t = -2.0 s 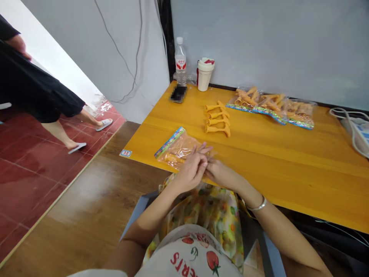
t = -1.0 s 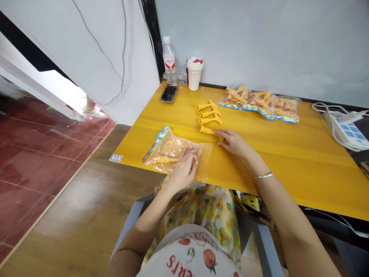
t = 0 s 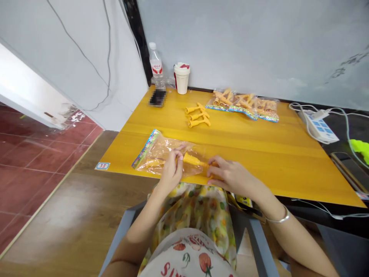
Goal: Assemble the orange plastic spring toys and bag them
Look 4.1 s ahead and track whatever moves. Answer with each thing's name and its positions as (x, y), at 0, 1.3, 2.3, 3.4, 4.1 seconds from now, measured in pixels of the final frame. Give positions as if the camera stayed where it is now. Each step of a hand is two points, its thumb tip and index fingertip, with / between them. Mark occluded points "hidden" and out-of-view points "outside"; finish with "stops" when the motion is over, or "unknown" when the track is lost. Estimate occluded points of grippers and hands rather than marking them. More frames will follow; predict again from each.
clear plastic bag with colorful header: (168, 156) (172, 154) (179, 156) stops
orange plastic spring toy: (153, 163) (162, 163) (171, 161) (174, 160) (175, 160)
orange plastic spring toy: (197, 162) (169, 154) (171, 152) (175, 151) (178, 150)
left hand: (182, 157)/(183, 159) (190, 169)/(194, 166) (157, 159)/(157, 151) stops
right hand: (210, 181)/(210, 176) (188, 166)/(180, 157) (192, 159)/(184, 153) (198, 156)/(187, 151) (200, 157)/(190, 150)

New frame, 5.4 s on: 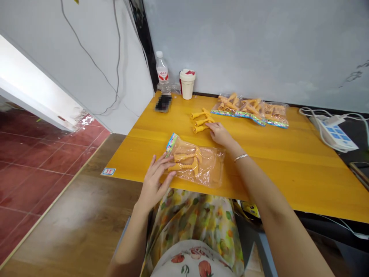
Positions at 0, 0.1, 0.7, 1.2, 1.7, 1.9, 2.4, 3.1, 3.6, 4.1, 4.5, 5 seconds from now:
clear plastic bag with colorful header: (195, 162) (195, 162) (192, 161) (186, 160) (183, 161) (188, 158) (204, 154) (201, 150) (198, 150) (197, 150) (195, 150) (189, 154)
orange plastic spring toy: (186, 167) (186, 167) (186, 167) (177, 169) (174, 171) (181, 168) (196, 162) (193, 159) (190, 158) (189, 159) hidden hidden
orange plastic spring toy: (188, 156) (188, 156) (188, 156) (182, 160) (178, 162) (184, 159) (198, 152) (193, 149) (192, 149) (191, 149) hidden hidden
orange plastic spring toy: (204, 128) (206, 131) (242, 155) (208, 158) (184, 155) (191, 152) (203, 148) (194, 143) (193, 142) (192, 142) hidden hidden
orange plastic spring toy: (204, 121) (204, 121) (204, 121) (204, 121) (204, 121) (204, 121) (204, 121) (204, 121) (202, 121) (263, 126) (238, 151) (219, 152)
left hand: (173, 173)/(176, 167) (173, 172)/(176, 166) (213, 170)/(209, 163) (209, 168)/(213, 169) (208, 172)/(209, 170) (193, 167)/(191, 159) (179, 156)/(177, 148) (173, 155)/(174, 149) (170, 155)/(169, 148) (172, 154)/(169, 148) (213, 151)/(211, 151) (205, 148)/(208, 149)
right hand: (212, 131)/(205, 124) (213, 133)/(210, 130) (247, 164)/(245, 158) (213, 171)/(207, 166) (195, 169)/(188, 158) (205, 162)/(197, 152) (223, 162)/(215, 152) (213, 154)/(206, 151) (207, 123)/(201, 117) (265, 126)/(265, 118) (243, 149)/(250, 150) (222, 150)/(224, 153)

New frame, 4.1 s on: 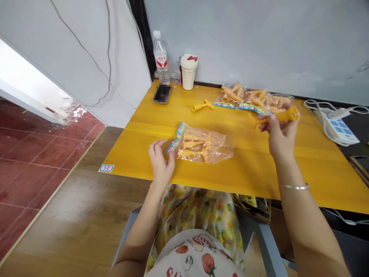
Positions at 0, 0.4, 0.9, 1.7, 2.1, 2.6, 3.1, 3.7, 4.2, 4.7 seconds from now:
clear plastic bag with colorful header: (202, 145) (199, 145) (193, 149) (189, 148) (188, 148) (188, 144) (187, 146) (183, 146) (191, 151) (194, 157)
orange plastic spring toy: (276, 119) (246, 146) (226, 148) (232, 145) (228, 151) (234, 147) (236, 149) (216, 143) (223, 146) (222, 154)
left hand: (175, 149)/(171, 142) (218, 146)/(216, 146) (211, 142)/(213, 144) (208, 146)/(210, 147) (208, 148)/(211, 148) (204, 149)/(208, 142) (206, 156)/(209, 157) (202, 146)/(200, 145) (207, 153)/(209, 154) (216, 167)/(220, 169)
right hand: (277, 119)/(276, 110) (250, 144)/(257, 144) (228, 144)/(230, 147) (237, 141)/(237, 147) (237, 142)/(237, 151) (241, 141)/(245, 148) (245, 144)/(246, 152) (219, 142)/(223, 146) (227, 143)/(227, 148) (221, 158)/(218, 154)

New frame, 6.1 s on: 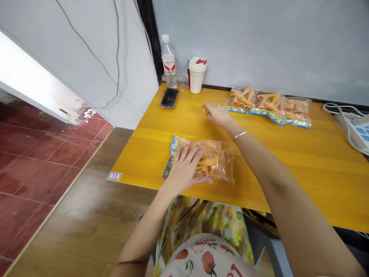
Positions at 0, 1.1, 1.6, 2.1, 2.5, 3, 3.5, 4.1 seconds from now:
clear plastic bag with colorful header: (201, 160) (199, 179) (202, 197) (204, 198) (203, 187) (212, 183) (225, 171) (237, 162)
orange plastic spring toy: (208, 111) (227, 160) (216, 164) (215, 169) (218, 169) hidden hidden hidden
left hand: (210, 179)/(203, 149) (232, 169)/(230, 168) (221, 167)/(225, 149) (228, 161)/(220, 158) (220, 157)/(215, 147) (233, 129)/(223, 134) (212, 109)/(208, 120) (220, 142)/(222, 140)
right hand: (210, 113)/(205, 106) (231, 166)/(232, 158) (225, 168)/(216, 164) (221, 171)/(224, 181) (231, 177)/(223, 171) (238, 181)/(238, 174) (257, 163)/(267, 163) (258, 141)/(257, 122)

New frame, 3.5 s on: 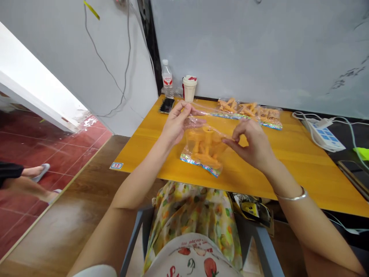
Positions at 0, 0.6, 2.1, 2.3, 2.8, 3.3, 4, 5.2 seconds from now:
clear plastic bag with colorful header: (204, 146) (217, 147) (207, 134) (206, 112) (204, 104) stops
clear plastic bag with colorful header: (227, 107) (227, 107) (227, 107) (227, 107) (227, 107) (227, 110) (210, 130) (211, 130)
bunch of orange plastic spring toys: (228, 105) (228, 105) (228, 105) (228, 105) (228, 105) (228, 108) (209, 131) (208, 132)
left hand: (193, 103)/(192, 112) (204, 132)/(206, 132) (210, 130)/(213, 123) (203, 113)/(207, 113) (197, 113)/(202, 106) (220, 121)/(222, 122) (197, 127)/(194, 130) (193, 120)/(194, 120)
right hand: (224, 139)/(231, 139) (231, 131)/(228, 117) (236, 127)/(233, 119) (235, 135)/(234, 129) (229, 133)/(227, 129) (239, 128)/(236, 128) (227, 131)/(225, 132) (233, 130)/(229, 131)

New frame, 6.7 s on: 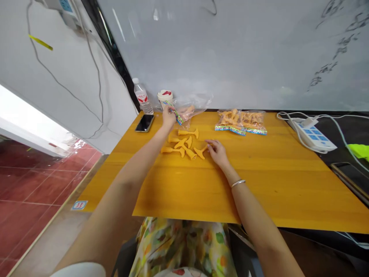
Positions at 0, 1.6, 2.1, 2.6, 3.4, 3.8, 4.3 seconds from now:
clear plastic bag with colorful header: (193, 108) (199, 114) stops
clear plastic bag with colorful header: (230, 121) (220, 126) (223, 127) (230, 131) (257, 136) (256, 120) (234, 91)
bunch of orange plastic spring toys: (231, 118) (220, 126) (223, 127) (231, 134) (252, 145) (250, 145) (243, 149)
left hand: (174, 113)/(175, 109) (207, 124)/(211, 122) (213, 127)/(212, 126) (226, 124)/(226, 123) (256, 115)/(261, 116) (262, 99)/(269, 101) (231, 59)/(233, 67)
right hand: (208, 144)/(204, 141) (239, 137)/(238, 134) (251, 140)/(254, 135) (262, 141)/(267, 136) unknown

